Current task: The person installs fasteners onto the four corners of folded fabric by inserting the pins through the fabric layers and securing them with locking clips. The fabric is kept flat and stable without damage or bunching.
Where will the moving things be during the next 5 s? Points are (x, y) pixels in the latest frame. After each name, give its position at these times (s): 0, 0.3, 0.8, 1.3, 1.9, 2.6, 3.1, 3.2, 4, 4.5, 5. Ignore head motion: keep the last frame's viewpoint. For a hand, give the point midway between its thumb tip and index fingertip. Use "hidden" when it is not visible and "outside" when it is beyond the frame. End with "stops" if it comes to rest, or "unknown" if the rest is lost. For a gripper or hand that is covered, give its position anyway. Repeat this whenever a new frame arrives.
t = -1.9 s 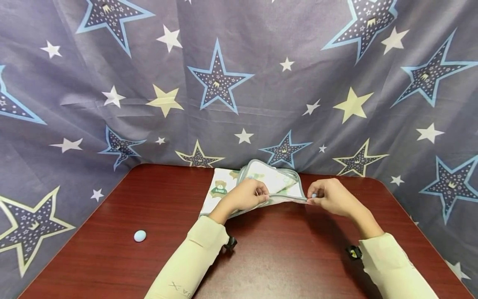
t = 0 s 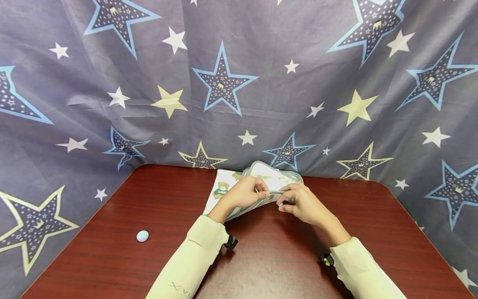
round light blue locking clip: (143, 236) (143, 236) (143, 236) (143, 236) (143, 236) (143, 236) hidden hidden hidden (146, 235) (155, 222)
left hand: (262, 194) (263, 197) (264, 200) (264, 201) (265, 201) (253, 199) (220, 206) (211, 207) (153, 235) (144, 234) (153, 222)
right hand: (272, 206) (273, 205) (273, 200) (274, 195) stops

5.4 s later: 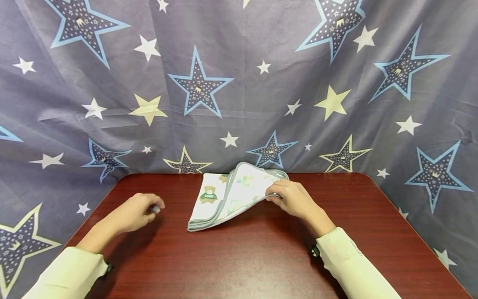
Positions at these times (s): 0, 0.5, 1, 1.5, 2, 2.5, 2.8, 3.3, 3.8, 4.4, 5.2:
round light blue locking clip: (156, 209) (184, 191) (211, 178) (235, 177) (252, 182) (259, 183) (261, 184) (260, 185) (261, 187) (262, 191) hidden
left hand: (155, 210) (182, 190) (208, 178) (231, 177) (247, 180) (254, 182) (256, 183) (255, 184) (255, 186) (256, 189) (246, 206)

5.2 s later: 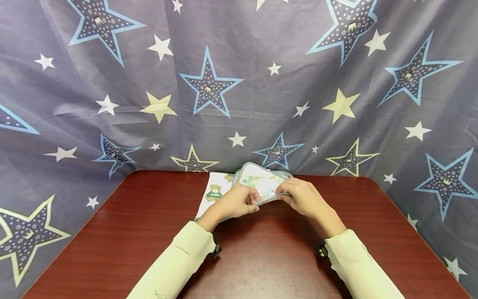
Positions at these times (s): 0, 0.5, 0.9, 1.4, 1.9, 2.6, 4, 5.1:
folded white bear-print fabric: (242, 193) (242, 193) (246, 196) (248, 197) stops
left hand: (253, 205) (251, 215) (251, 224) (252, 227) (237, 191) (233, 179) (235, 184) (246, 181)
right hand: (271, 196) (280, 206) (287, 219) (289, 229) (278, 203) (260, 174) (258, 179) (275, 178)

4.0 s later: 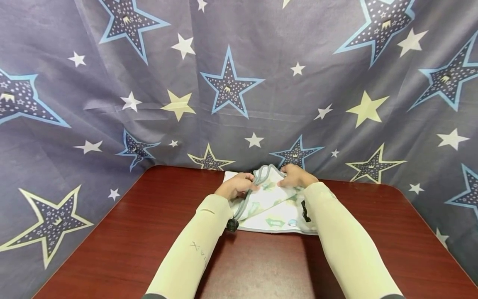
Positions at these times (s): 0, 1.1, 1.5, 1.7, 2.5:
left hand: (251, 185) (262, 183) (268, 190) (273, 200) unknown
right hand: (274, 181) (292, 181) (302, 189) (306, 193) unknown

